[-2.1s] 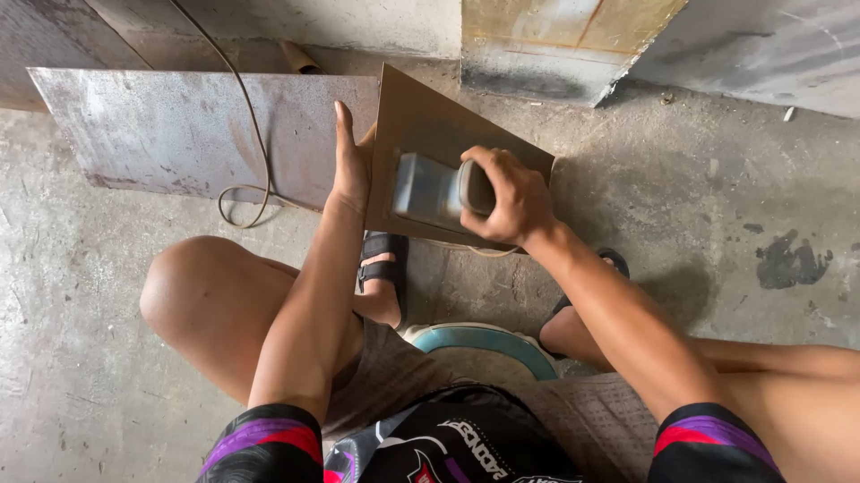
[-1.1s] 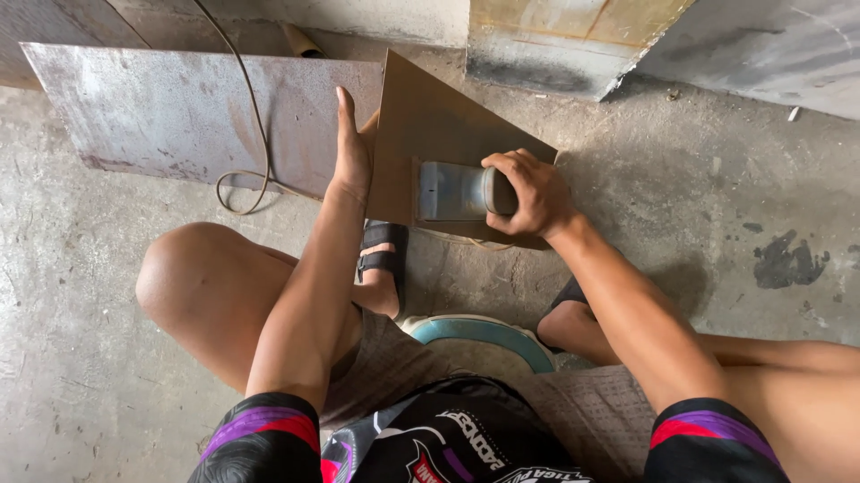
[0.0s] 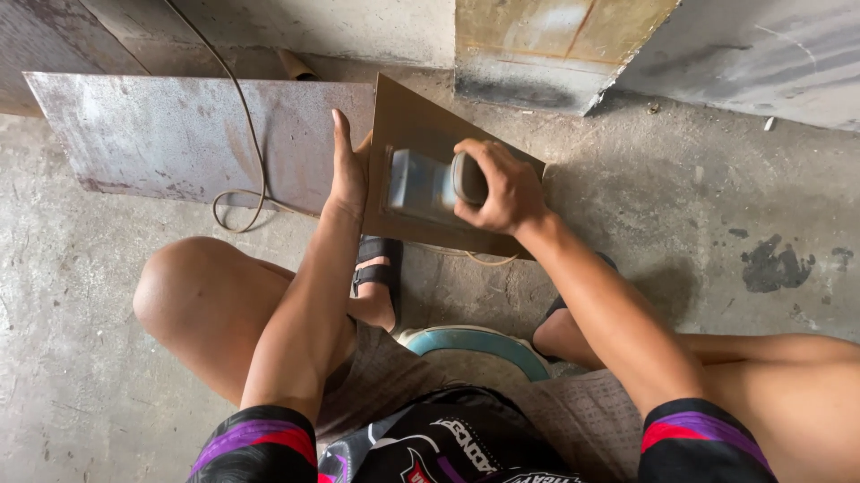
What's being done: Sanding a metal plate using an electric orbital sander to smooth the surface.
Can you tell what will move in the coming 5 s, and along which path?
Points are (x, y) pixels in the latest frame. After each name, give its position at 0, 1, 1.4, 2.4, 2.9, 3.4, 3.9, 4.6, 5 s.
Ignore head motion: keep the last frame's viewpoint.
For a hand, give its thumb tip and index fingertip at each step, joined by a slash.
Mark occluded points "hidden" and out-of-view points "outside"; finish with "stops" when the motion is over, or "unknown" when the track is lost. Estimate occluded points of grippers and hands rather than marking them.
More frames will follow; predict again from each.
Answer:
grey and blue electric orbital sander: (430, 184) (427, 172) (419, 181) (488, 183) (462, 183) (534, 205) (540, 198) (492, 182) (551, 221)
dark rusty metal plate: (443, 172) (441, 165) (434, 162) (434, 171) (440, 175) (463, 175) (479, 175) (454, 172) (470, 171)
left hand: (333, 105)/(398, 110) (333, 102)/(405, 102) (334, 96)/(394, 98) (341, 102)/(399, 101) (335, 106)/(404, 100) (359, 110)/(418, 101) (376, 104)/(431, 94) (354, 113)/(419, 108) (377, 91)/(416, 88)
right hand: (460, 198)/(461, 154) (451, 179)/(462, 138) (448, 199)/(451, 152) (494, 141)/(525, 123) (464, 132)/(503, 106) (558, 169)/(582, 158) (555, 168)/(580, 155) (501, 142)/(523, 115) (567, 192)/(591, 185)

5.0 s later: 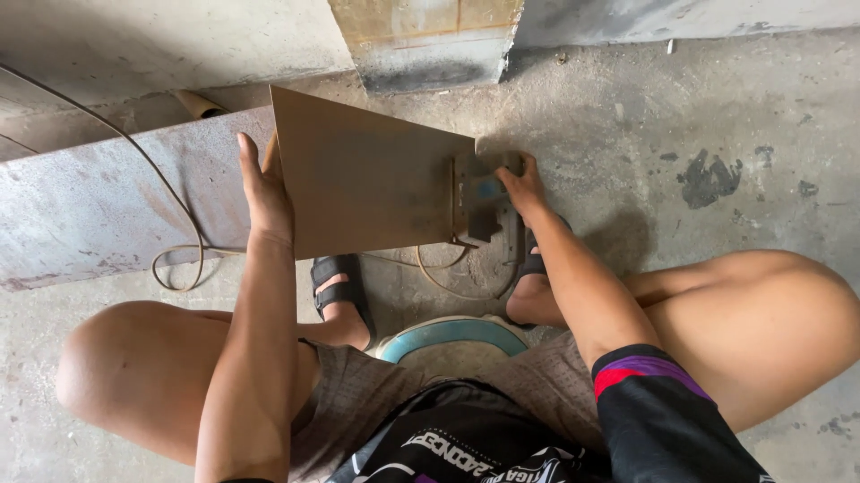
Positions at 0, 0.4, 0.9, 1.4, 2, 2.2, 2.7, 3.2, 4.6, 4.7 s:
grey and blue electric orbital sander: (486, 199) (462, 201) (349, 192) (475, 189) (354, 189) (404, 174) (356, 175) (406, 160) (360, 169) (361, 181)
dark rusty metal plate: (374, 178) (367, 188) (385, 185) (383, 184) (394, 171) (381, 174) (397, 168) (393, 169) (407, 172) (405, 172)
left hand: (238, 127)/(294, 108) (257, 140)/(266, 168) (285, 189)/(298, 180) (299, 178)/(314, 168) (292, 174)/(306, 157) (293, 166)/(312, 163) (300, 159)/(322, 144) (302, 160)/(332, 148) (309, 172)/(318, 164) (307, 172)/(318, 160)
right hand: (492, 167)/(515, 153) (462, 178)/(490, 157) (331, 157)/(356, 112) (477, 157)/(504, 143) (345, 158)/(369, 117) (405, 133)/(433, 110) (353, 153)/(384, 99) (405, 123)/(441, 93) (357, 132)/(389, 94) (357, 152)/(384, 110)

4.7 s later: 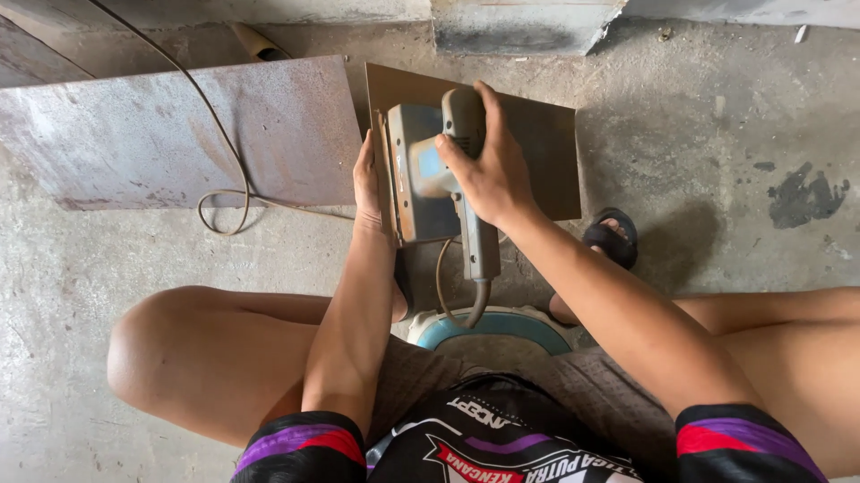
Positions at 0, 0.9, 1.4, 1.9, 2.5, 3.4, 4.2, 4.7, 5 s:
grey and blue electric orbital sander: (437, 170) (523, 152) (585, 190) (592, 174) (585, 154) (557, 159) (520, 150) (509, 151) (504, 144)
dark rusty metal plate: (470, 153) (454, 152) (479, 152) (484, 153) (483, 160) (471, 170) stops
left hand: (367, 141)/(378, 127) (381, 116)/(406, 118) (385, 117)/(412, 117) (385, 118)/(417, 117) (380, 126)/(412, 130) (371, 136)/(401, 138) (365, 137)/(397, 141) (368, 139)/(401, 141) (371, 138)/(407, 144)
right hand: (441, 139)/(474, 89) (527, 120)/(573, 85) (598, 164)/(631, 153) (609, 137)/(640, 134) (594, 118)/(625, 110) (561, 123)/(601, 108) (527, 122)/(567, 92) (509, 116)/(548, 87) (508, 105)/(545, 74)

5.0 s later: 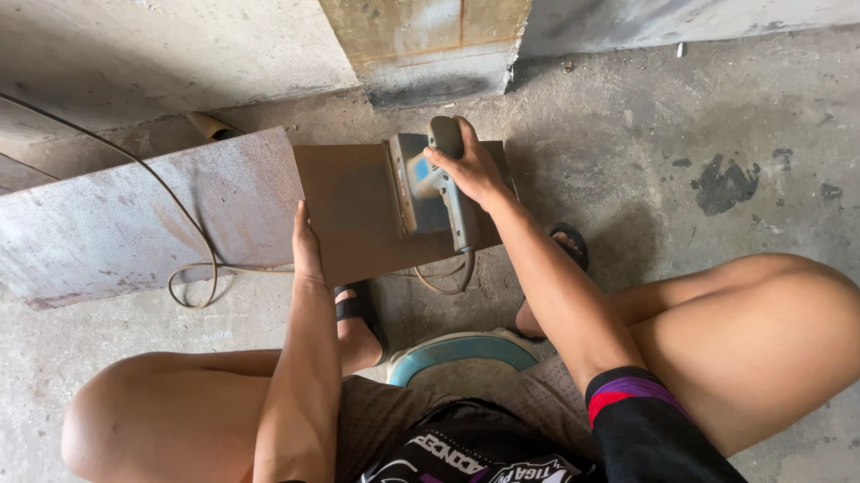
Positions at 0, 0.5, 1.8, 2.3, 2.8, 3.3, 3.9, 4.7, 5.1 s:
grey and blue electric orbital sander: (426, 181) (415, 185) (405, 183) (387, 176) (371, 172) (357, 177) (444, 180) (498, 196) (446, 191)
right hand: (418, 149)/(451, 118) (402, 154)/(437, 117) (391, 154)/(425, 101) (376, 149)/(413, 93) (363, 146)/(394, 86) (345, 156)/(370, 89) (439, 151)/(475, 119) (501, 167)/(537, 146) (441, 161)/(477, 127)

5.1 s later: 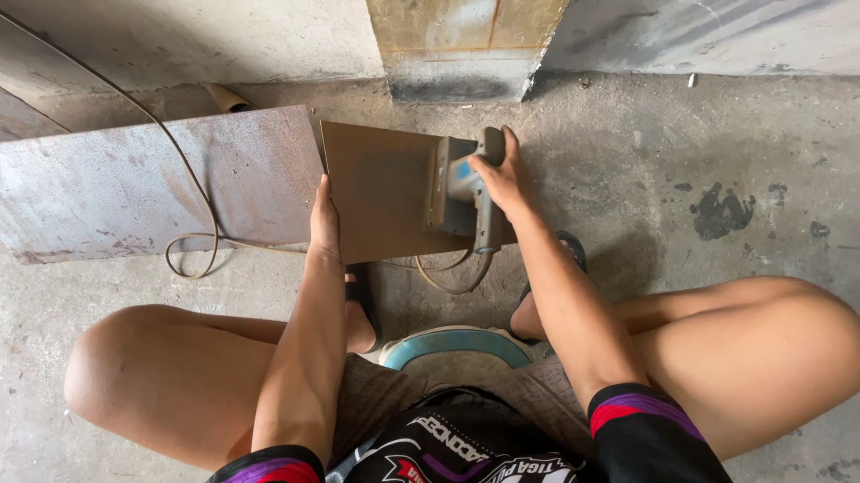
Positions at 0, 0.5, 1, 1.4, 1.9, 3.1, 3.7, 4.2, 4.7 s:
grey and blue electric orbital sander: (465, 184) (406, 187) (396, 181) (389, 187) (384, 197) (488, 192) (589, 119) (689, 111) (830, 120)
dark rusty metal plate: (410, 192) (416, 190) (416, 187) (418, 186) (415, 188) (413, 182) (428, 190) (484, 170) (518, 165)
left hand: (328, 171)/(360, 174) (306, 178)/(344, 173) (308, 167)/(357, 160) (306, 172)/(353, 163) (305, 170)/(354, 161) (346, 164)/(349, 169) (345, 161)/(349, 190) (414, 187)/(461, 145) (472, 132)/(481, 126)
right hand: (464, 154)/(501, 126) (401, 159)/(442, 114) (395, 151)/(432, 105) (385, 157)/(419, 109) (380, 174)/(410, 114) (484, 174)/(519, 157) (623, 104)/(631, 78) (747, 104)/(761, 57) outside

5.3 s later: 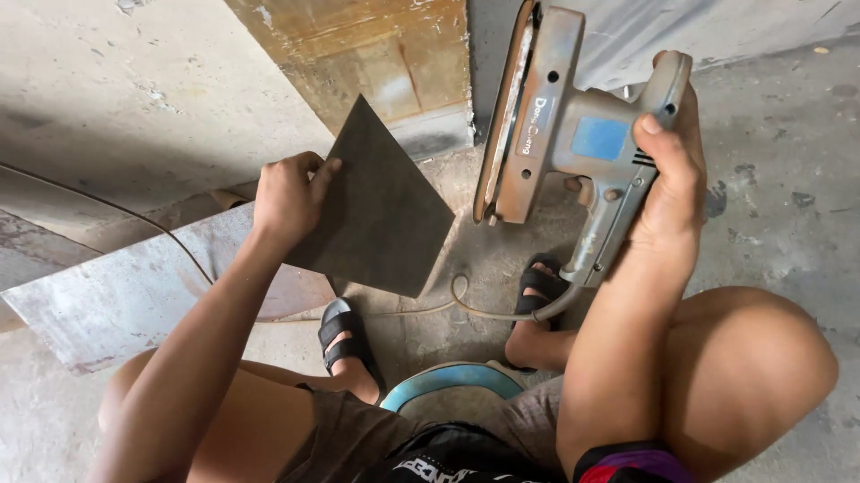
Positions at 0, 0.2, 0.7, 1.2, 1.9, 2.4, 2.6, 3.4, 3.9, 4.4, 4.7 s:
grey and blue electric orbital sander: (589, 142) (521, 148) (352, 213) (332, 171) (359, 235) (332, 254) (387, 250) (348, 235) (396, 234) (427, 240) (358, 242)
dark rusty metal plate: (372, 212) (364, 212) (303, 210) (306, 221) (306, 253) (327, 253) (327, 257) (336, 254) (335, 256) stops
left hand: (336, 161)/(322, 180) (303, 171)/(301, 183) (247, 170)/(280, 192) (238, 177)/(294, 174) (219, 237)/(284, 239) (228, 235)/(270, 254) (249, 245)/(266, 279) (244, 235)/(265, 259) (239, 238)/(261, 260) (246, 240)/(259, 270) (230, 241)/(257, 267)
right hand: (646, 129)/(667, 57) (558, 132)/(587, 64) (355, 182)/(395, 137) (335, 134)/(373, 106) (350, 201)/(380, 174) (315, 232)/(340, 193) (377, 224)/(400, 194) (331, 213)/(356, 174) (391, 208)/(415, 182) (423, 216)/(449, 192) (346, 227)/(382, 186)

